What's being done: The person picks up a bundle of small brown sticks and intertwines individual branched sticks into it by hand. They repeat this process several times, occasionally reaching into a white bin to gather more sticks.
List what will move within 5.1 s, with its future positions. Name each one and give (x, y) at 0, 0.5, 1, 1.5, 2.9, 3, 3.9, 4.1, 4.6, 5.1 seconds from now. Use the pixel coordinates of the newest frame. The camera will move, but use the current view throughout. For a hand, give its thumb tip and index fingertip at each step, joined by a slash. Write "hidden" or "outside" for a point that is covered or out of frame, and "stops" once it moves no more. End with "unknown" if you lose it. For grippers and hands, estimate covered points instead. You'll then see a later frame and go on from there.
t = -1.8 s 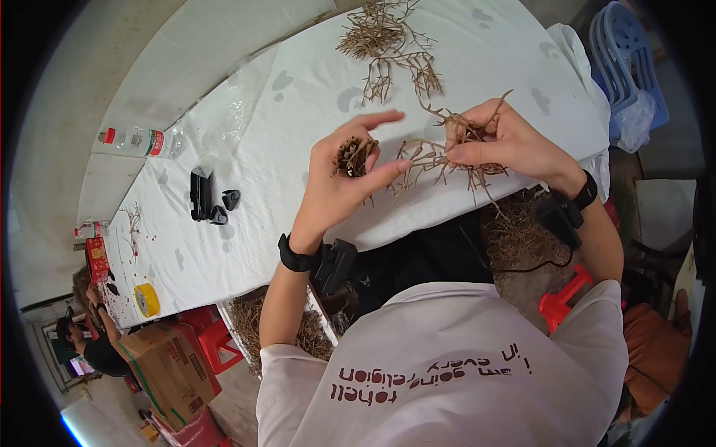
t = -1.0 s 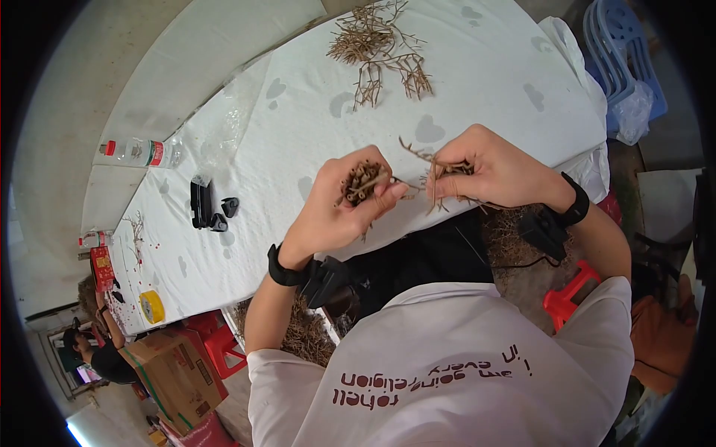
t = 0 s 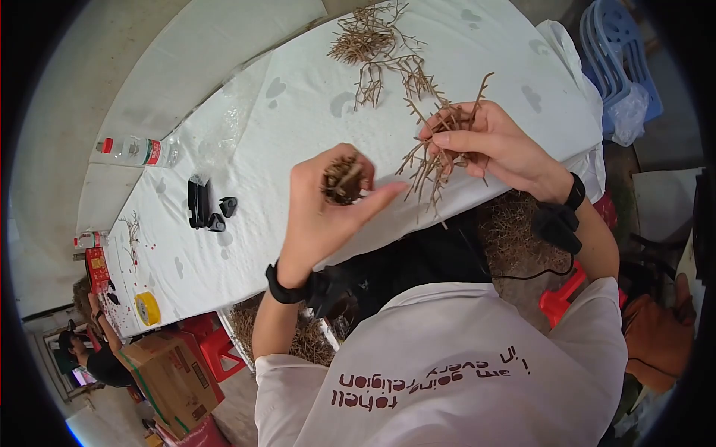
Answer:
bundle of short brown sticks: (342, 180) (375, 173) (377, 171) (360, 177) (369, 185) (367, 184) (324, 254) (331, 222) (323, 177) (344, 155)
branched brown twig: (444, 140) (438, 140) (440, 141) (446, 155) (439, 160) (440, 161) (527, 83) (487, 86) (436, 113) (411, 125)
left hand: (397, 195)/(372, 174) (428, 191)/(407, 163) (401, 173)/(385, 166) (395, 173)/(364, 166) (395, 164)/(396, 165) (392, 162)/(395, 165) (355, 259)/(350, 255) (352, 209)/(351, 211) (352, 158)/(348, 164) (376, 133)/(373, 142)
right hand: (437, 140)/(424, 139) (431, 134)/(416, 133) (425, 151)/(434, 152) (424, 177)/(443, 168) (420, 171)/(431, 168) (420, 171)/(434, 168) (499, 107)/(493, 113) (483, 98)/(460, 99) (435, 97)/(404, 102) (429, 100)/(396, 103)

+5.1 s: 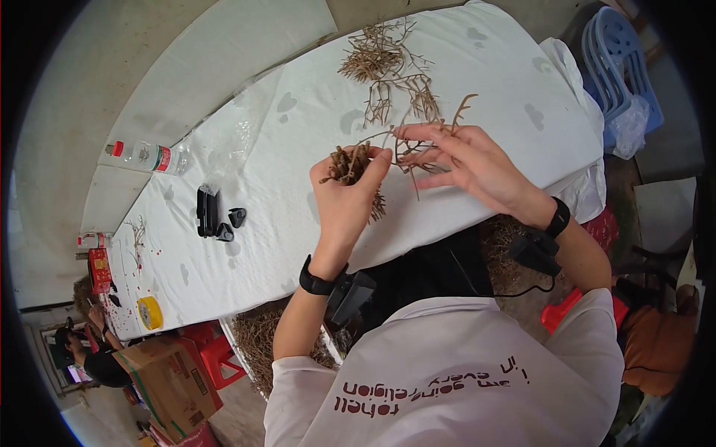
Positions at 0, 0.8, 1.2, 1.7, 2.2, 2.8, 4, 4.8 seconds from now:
bundle of short brown sticks: (355, 172) (351, 202) (336, 210) (357, 220) (362, 221) (347, 225) (364, 201) (364, 253)
branched brown twig: (420, 145) (399, 189) (396, 202) (385, 180) (370, 185) (363, 195) (402, 178) (436, 222)
left hand: (386, 152)/(382, 161) (370, 164)/(355, 196) (337, 183)/(340, 198) (351, 179)/(372, 184) (361, 180)/(384, 179) (359, 180)/(360, 205) (394, 193)/(387, 197) (343, 262)/(375, 244)
right hand: (437, 121)/(405, 123) (452, 155)/(435, 133) (410, 188)/(406, 180) (404, 146)/(403, 149) (396, 178)/(396, 175) (411, 206)/(413, 202) (401, 190)/(401, 184) (438, 212)/(433, 213)

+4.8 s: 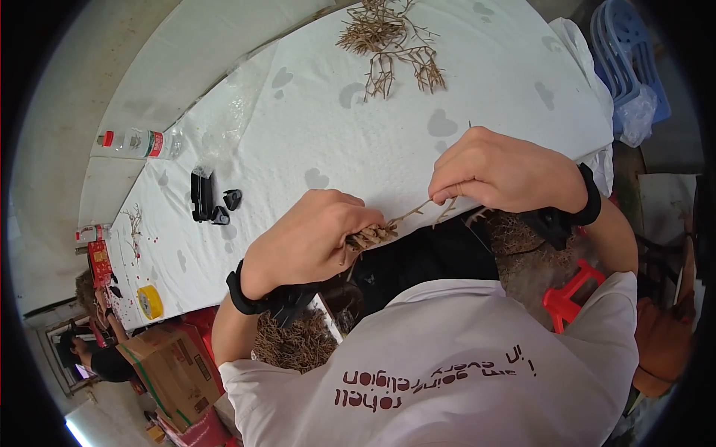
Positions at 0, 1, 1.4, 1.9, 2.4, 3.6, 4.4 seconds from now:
bundle of short brown sticks: (367, 236) (258, 190) (200, 176) (113, 340) (281, 397) hidden hidden
left hand: (343, 246)/(379, 227) (192, 124)/(215, 156) (130, 119)/(160, 139) (77, 338)/(86, 337) (269, 398)/(270, 394) (213, 358)/(217, 356) (376, 180)/(369, 180)
right hand: (448, 193)/(441, 194) (615, 209)/(611, 213) (528, 188)/(525, 186) (428, 202)/(430, 199) (381, 236)/(386, 234) (376, 234)/(380, 233) (417, 25)/(429, 29)

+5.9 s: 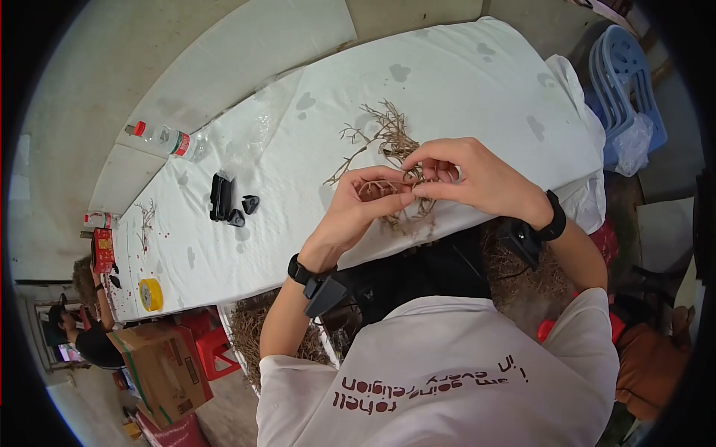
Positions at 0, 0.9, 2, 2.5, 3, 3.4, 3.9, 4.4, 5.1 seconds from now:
tangled cluster of branched brown twigs: (397, 159) (404, 166) (430, 148) (415, 166) (427, 168) (429, 167) (443, 173) (434, 195) (461, 211)
small bundle of short brown sticks: hidden (373, 208) (304, 239) (371, 186) (345, 167) (349, 177) (383, 183) (381, 202) (267, 179)
left hand: (406, 196)/(410, 183) (394, 227)/(378, 228) (324, 233)/(302, 239) (389, 198)/(362, 184) (378, 170)/(376, 174) (382, 190)/(371, 189) (379, 188)/(368, 177) (367, 197)/(351, 199) (285, 179)/(276, 181)
right hand: (422, 192)/(411, 173) (404, 216)/(412, 206) (448, 170)/(455, 167) (392, 147)/(403, 152) (395, 160)/(405, 152) (397, 172)/(410, 164) (397, 172)/(429, 188) (400, 205)/(425, 223) (455, 188)/(467, 204)

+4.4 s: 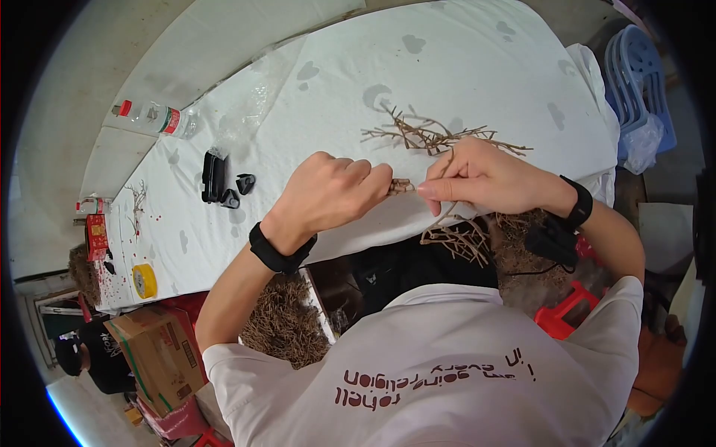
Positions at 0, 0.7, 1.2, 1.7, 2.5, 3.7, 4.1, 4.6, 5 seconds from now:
tangled cluster of branched brown twigs: (450, 179) (478, 195) (466, 174) (459, 168) (466, 180) (497, 129) (487, 139) stops
small bundle of short brown sticks: (396, 187) (264, 159) (350, 154) (370, 161) (401, 185) (332, 216) (347, 177) (439, 137) (412, 133)
left hand: (380, 180)/(362, 182) (284, 158)/(274, 161) (396, 169)/(355, 173) (418, 176)/(380, 179) (425, 193)/(417, 172) (363, 236)/(345, 226) (387, 196)/(351, 194) (458, 157)/(437, 132) (432, 148)/(418, 137)
right hand: (422, 194)/(447, 215) (485, 179)/(495, 197) (449, 150)/(441, 166) (431, 160)/(428, 155) (426, 211)/(435, 209) (468, 125)/(472, 140) (450, 112)/(450, 130) (435, 110)/(439, 128) (439, 119)/(436, 127)

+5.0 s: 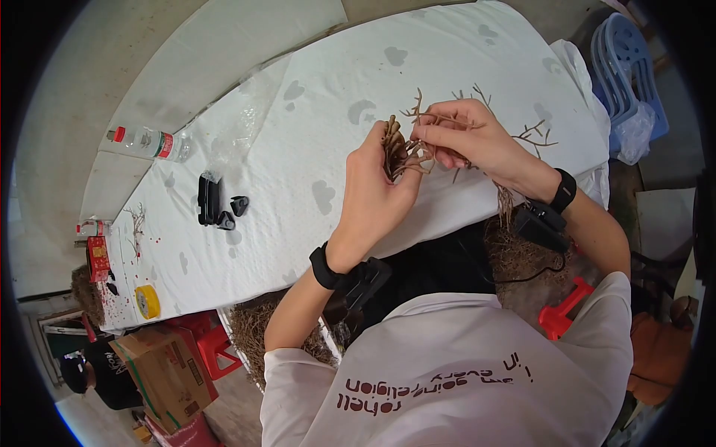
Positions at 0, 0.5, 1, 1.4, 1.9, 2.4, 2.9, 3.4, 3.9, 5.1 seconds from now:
tangled cluster of branched brown twigs: (472, 145) (471, 146) (468, 152) (461, 192) (493, 90) (452, 141) (450, 167) (450, 156) (441, 157) (430, 177)
small bundle of short brown sticks: (394, 150) (407, 162) (410, 190) (406, 205) (371, 245) (307, 195) (387, 169) (386, 147) (382, 146) (366, 175)
left hand: (415, 163)/(400, 153) (407, 174)/(400, 169) (402, 199)/(388, 197) (401, 220)/(383, 217) (374, 253)/(363, 249) (350, 187)/(337, 199) (419, 181)/(407, 175) (423, 143)/(419, 160) (418, 147)/(413, 165) (398, 186)/(394, 174)
right hand: (420, 134)/(417, 142) (420, 148)/(422, 154) (418, 156)/(425, 164) (420, 157)/(431, 166) (507, 17)/(488, 22) (469, 50)/(455, 70) (453, 97)/(445, 115) (458, 104)/(444, 121) (448, 146)/(450, 132) (430, 176)/(435, 158)

